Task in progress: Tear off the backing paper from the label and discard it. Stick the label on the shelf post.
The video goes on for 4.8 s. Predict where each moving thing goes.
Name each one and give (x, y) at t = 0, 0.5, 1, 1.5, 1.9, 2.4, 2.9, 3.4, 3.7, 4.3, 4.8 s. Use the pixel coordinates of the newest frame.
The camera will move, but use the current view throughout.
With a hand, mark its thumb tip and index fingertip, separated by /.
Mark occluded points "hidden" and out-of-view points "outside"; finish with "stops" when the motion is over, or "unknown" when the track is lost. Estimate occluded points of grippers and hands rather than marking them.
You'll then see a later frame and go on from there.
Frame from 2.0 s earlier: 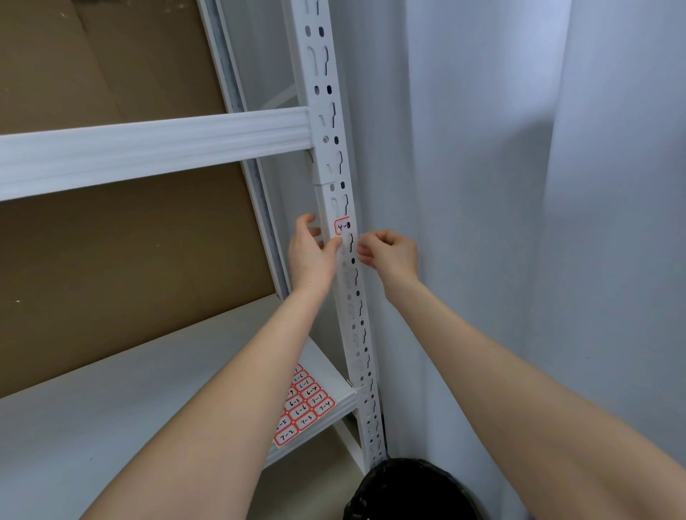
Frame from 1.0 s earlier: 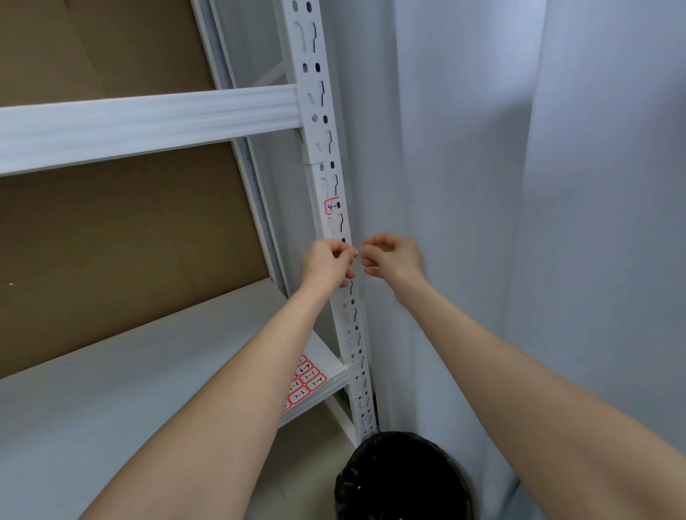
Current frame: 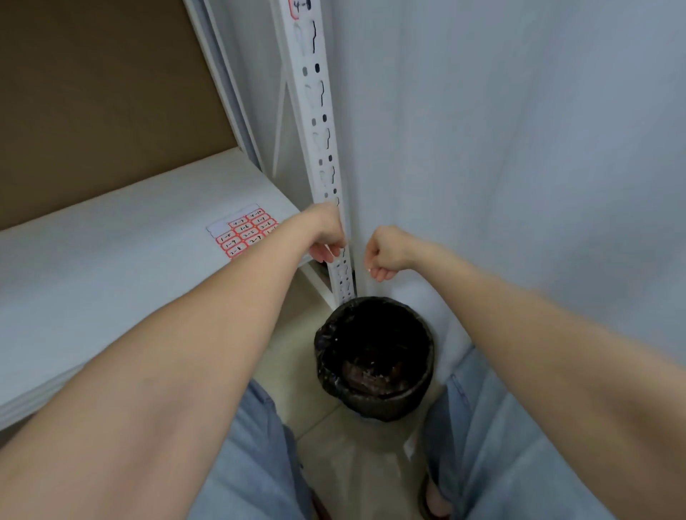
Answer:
left hand: (343, 243)/(339, 245) (344, 247)/(344, 248) (342, 222)/(346, 230) (297, 39)/(277, 25) (297, 11)/outside (297, 12)/outside (294, 13)/(282, 10) (298, 16)/(284, 4) (293, 11)/(283, 10) (299, 13)/outside (296, 20)/(283, 10)
right hand: (373, 263)/(370, 271) (370, 275)/(366, 279) (347, 244)/(358, 247) (330, 54)/(335, 36) (309, 14)/outside (312, 12)/outside (308, 0)/outside (314, 6)/outside (308, 6)/outside outside outside/(310, 1)

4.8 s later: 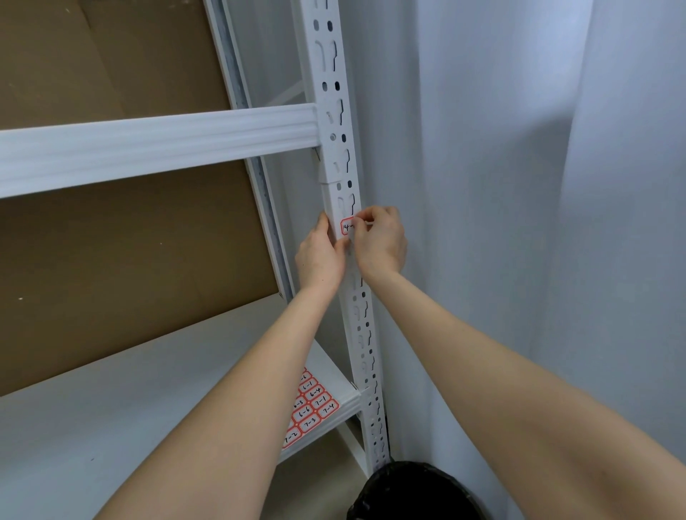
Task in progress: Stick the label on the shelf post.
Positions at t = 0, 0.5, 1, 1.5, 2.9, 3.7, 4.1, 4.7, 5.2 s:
right hand: (360, 217)/(356, 221) (358, 220)/(355, 225) (351, 219)/(354, 220) (357, 220)/(354, 222) (354, 223)/(353, 227) (357, 224)/(350, 226) (358, 229)/(351, 229) (360, 229)/(355, 230) (368, 227)/(369, 232)

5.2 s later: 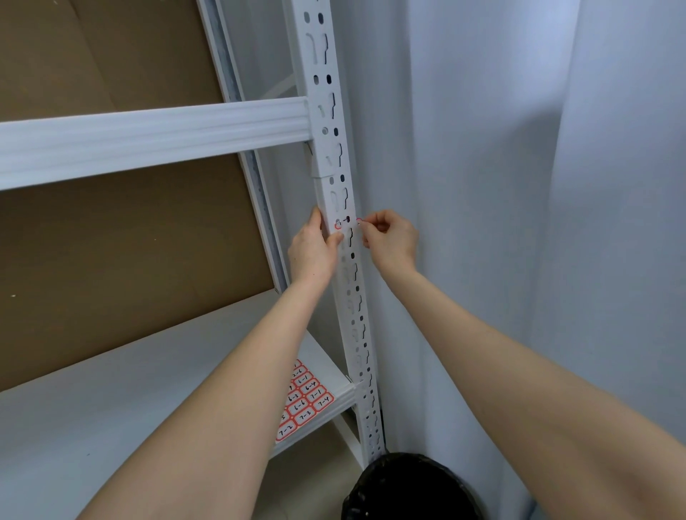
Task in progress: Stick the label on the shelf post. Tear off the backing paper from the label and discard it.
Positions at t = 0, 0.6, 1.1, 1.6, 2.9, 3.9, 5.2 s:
tiny scrap of label paper: (359, 220) (360, 239) (373, 284) (389, 356) (398, 418) hidden hidden
left hand: (339, 231)/(328, 214) (354, 235)/(360, 234) (369, 282)/(372, 284) (386, 359)/(387, 366) (391, 418)/(392, 413) (374, 402)/(377, 405) (339, 232)/(319, 204)
right hand: (361, 221)/(363, 226) (366, 241)/(368, 229) (385, 282)/(377, 270) (393, 352)/(391, 345) (396, 416)/(403, 425) (407, 431)/(404, 434) (343, 224)/(348, 216)

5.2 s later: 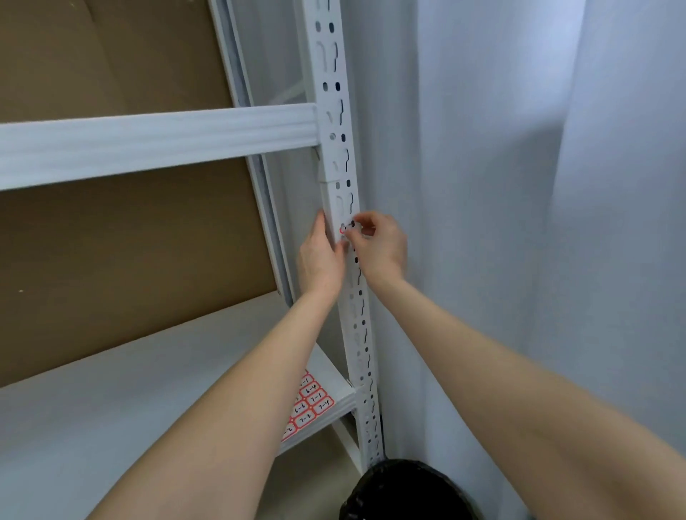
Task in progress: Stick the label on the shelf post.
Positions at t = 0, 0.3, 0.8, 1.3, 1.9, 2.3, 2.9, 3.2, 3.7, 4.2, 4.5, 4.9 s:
left hand: (343, 235)/(324, 207) (341, 235)/(323, 206) (336, 236)/(317, 206) (342, 238)/(323, 209) (340, 230)/(324, 210) (340, 230)/(321, 208) (336, 234)/(331, 217) (340, 230)/(331, 212) (336, 229)/(334, 217) stops
right hand: (348, 227)/(353, 219) (348, 227)/(348, 224) (349, 222)/(353, 225) (359, 227)/(356, 230) (348, 226)/(343, 235) (345, 228)/(346, 231) (347, 228)/(346, 233) (343, 228)/(346, 232) (344, 227)/(345, 233) (345, 229)/(345, 232) (350, 230)/(347, 234) (366, 225)/(359, 229)

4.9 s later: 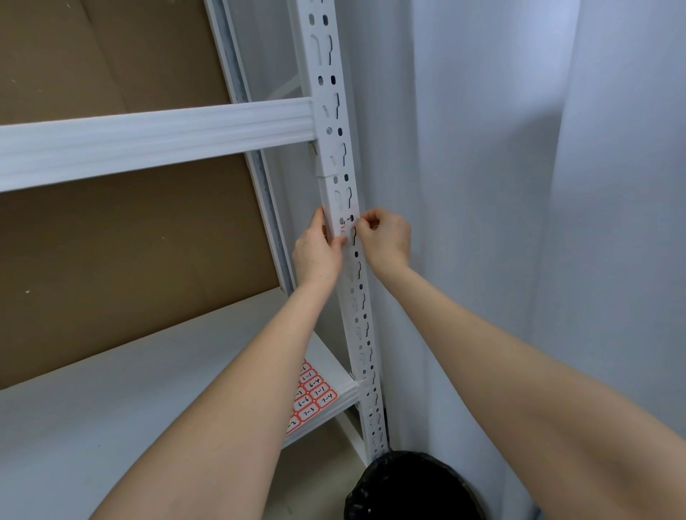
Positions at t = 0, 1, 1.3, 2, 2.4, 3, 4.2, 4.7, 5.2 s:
right hand: (365, 220)/(358, 224) (350, 224)/(348, 226) stops

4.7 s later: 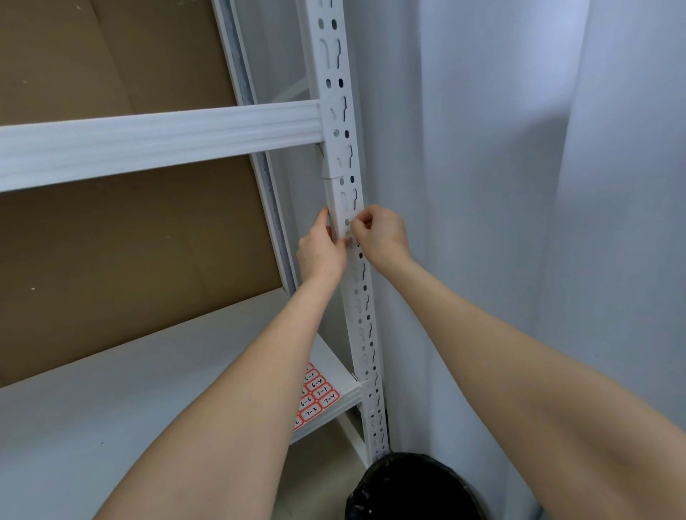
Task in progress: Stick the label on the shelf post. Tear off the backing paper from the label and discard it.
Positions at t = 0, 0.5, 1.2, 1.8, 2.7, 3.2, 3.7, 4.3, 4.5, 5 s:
left hand: (346, 234)/(339, 215) (343, 231)/(338, 215) (346, 234)/(337, 212) (345, 233)/(336, 215) (347, 234)/(335, 212) (344, 231)/(336, 212) (342, 228)/(336, 211) (346, 236)/(335, 212) (343, 241)/(336, 214) (351, 282)/(356, 269)
right hand: (360, 221)/(355, 226) (357, 223)/(355, 226) (351, 225)/(359, 228) (349, 227)/(355, 227) (357, 230)/(352, 232) (358, 222)/(355, 227) (358, 222)/(360, 222) (366, 226)/(358, 231) (366, 230)/(357, 235) (370, 292)/(371, 296)

